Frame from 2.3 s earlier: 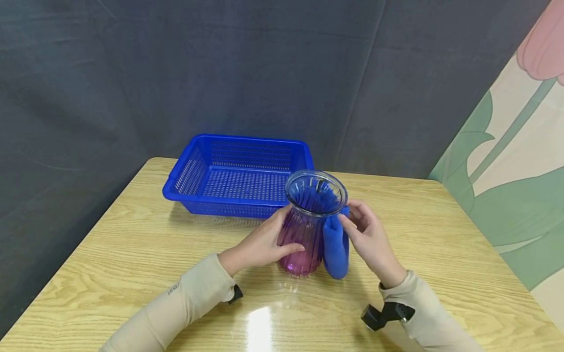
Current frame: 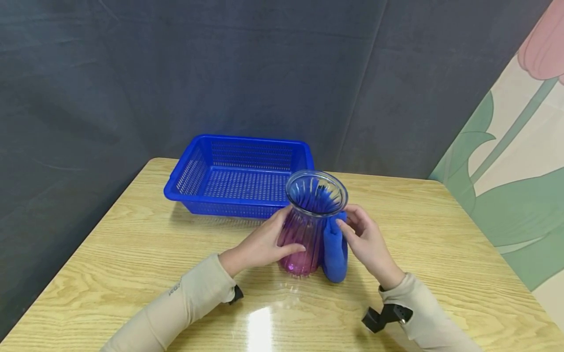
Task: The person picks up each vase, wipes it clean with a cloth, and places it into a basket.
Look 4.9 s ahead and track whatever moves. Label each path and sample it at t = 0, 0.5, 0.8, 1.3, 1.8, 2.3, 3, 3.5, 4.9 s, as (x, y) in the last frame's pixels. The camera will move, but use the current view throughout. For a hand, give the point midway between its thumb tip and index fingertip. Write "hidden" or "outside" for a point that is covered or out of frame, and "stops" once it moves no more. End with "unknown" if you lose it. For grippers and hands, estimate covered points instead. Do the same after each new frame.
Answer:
blue cloth: (335, 242) (337, 235) (339, 230) (344, 218) (344, 219) (336, 233) (335, 240) (335, 241) (338, 228)
right hand: (344, 216) (346, 207) (350, 201) (361, 191) (358, 195) (345, 206) (342, 215) (343, 215) (349, 202)

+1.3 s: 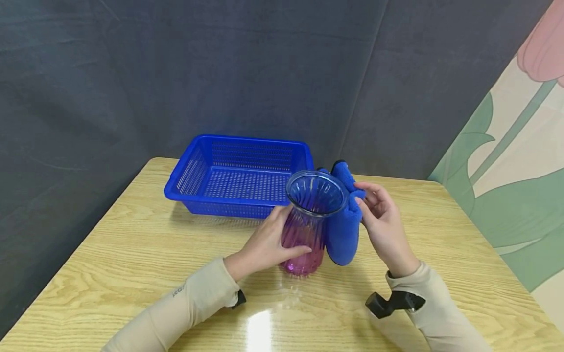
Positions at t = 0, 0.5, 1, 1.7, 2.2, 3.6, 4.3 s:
blue cloth: (345, 218) (344, 220) (336, 233) (335, 240) (335, 241) (339, 228) (336, 235)
right hand: (361, 192) (358, 195) (346, 207) (342, 216) (344, 215) (349, 202) (343, 210)

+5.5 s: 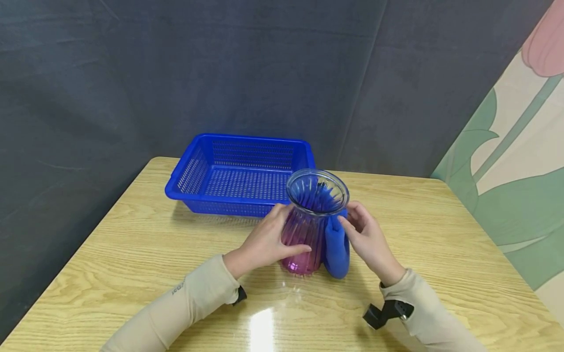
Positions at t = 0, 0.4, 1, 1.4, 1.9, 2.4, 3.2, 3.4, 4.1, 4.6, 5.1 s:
blue cloth: (337, 238) (338, 233) (343, 224) (344, 221) (340, 229) (337, 234) (336, 242) (336, 243) (339, 233) (342, 226) (338, 232)
right hand: (344, 213) (346, 207) (355, 198) (356, 197) (350, 203) (346, 208) (344, 217) (344, 218) (350, 207) (355, 200) (348, 205)

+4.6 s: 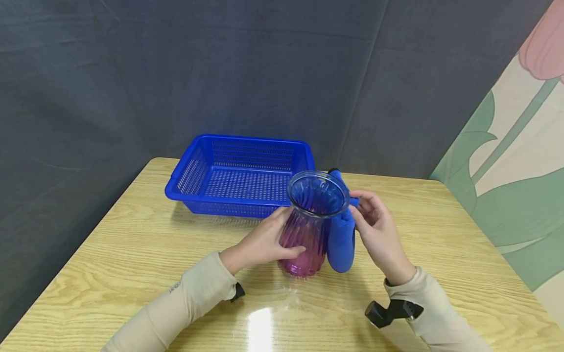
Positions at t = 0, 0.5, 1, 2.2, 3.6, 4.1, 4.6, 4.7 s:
blue cloth: (342, 227) (338, 232) (336, 239) (337, 243) (341, 229) (338, 237) (337, 242) (337, 242)
right hand: (354, 201) (348, 206) (344, 214) (345, 216) (352, 203) (346, 212) (345, 218) (345, 217)

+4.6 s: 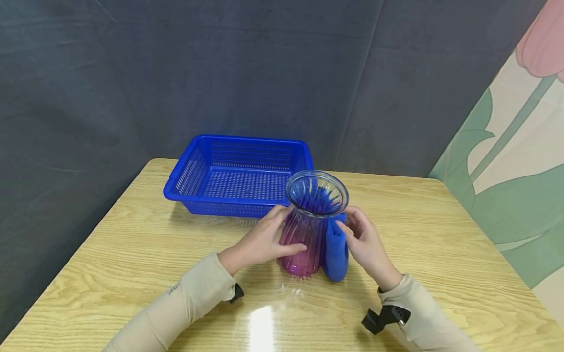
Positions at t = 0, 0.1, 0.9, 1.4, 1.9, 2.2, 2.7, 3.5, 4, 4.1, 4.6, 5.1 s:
blue cloth: (336, 242) (336, 241) (337, 232) (336, 242) (335, 243) (338, 239) (341, 226) (337, 240) (337, 241) (338, 241) (339, 233) (347, 212)
right hand: (343, 217) (343, 216) (347, 206) (343, 218) (343, 219) (346, 213) (353, 201) (343, 215) (344, 214) (344, 214) (349, 207) (365, 190)

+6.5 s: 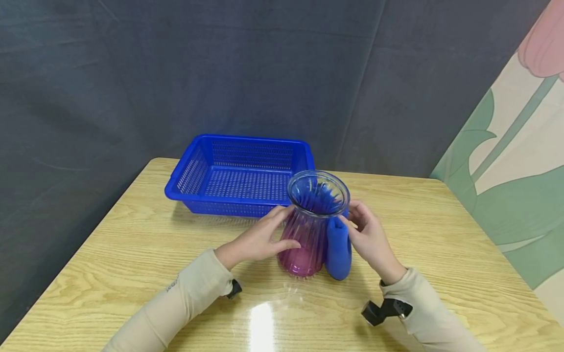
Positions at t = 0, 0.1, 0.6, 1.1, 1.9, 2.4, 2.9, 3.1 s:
blue cloth: (338, 239) (339, 240) (339, 239) (340, 236) (342, 234) (349, 228) (363, 220) (371, 217)
right hand: (344, 212) (344, 213) (345, 212) (345, 211) (348, 210) (357, 207) (377, 203) (385, 201)

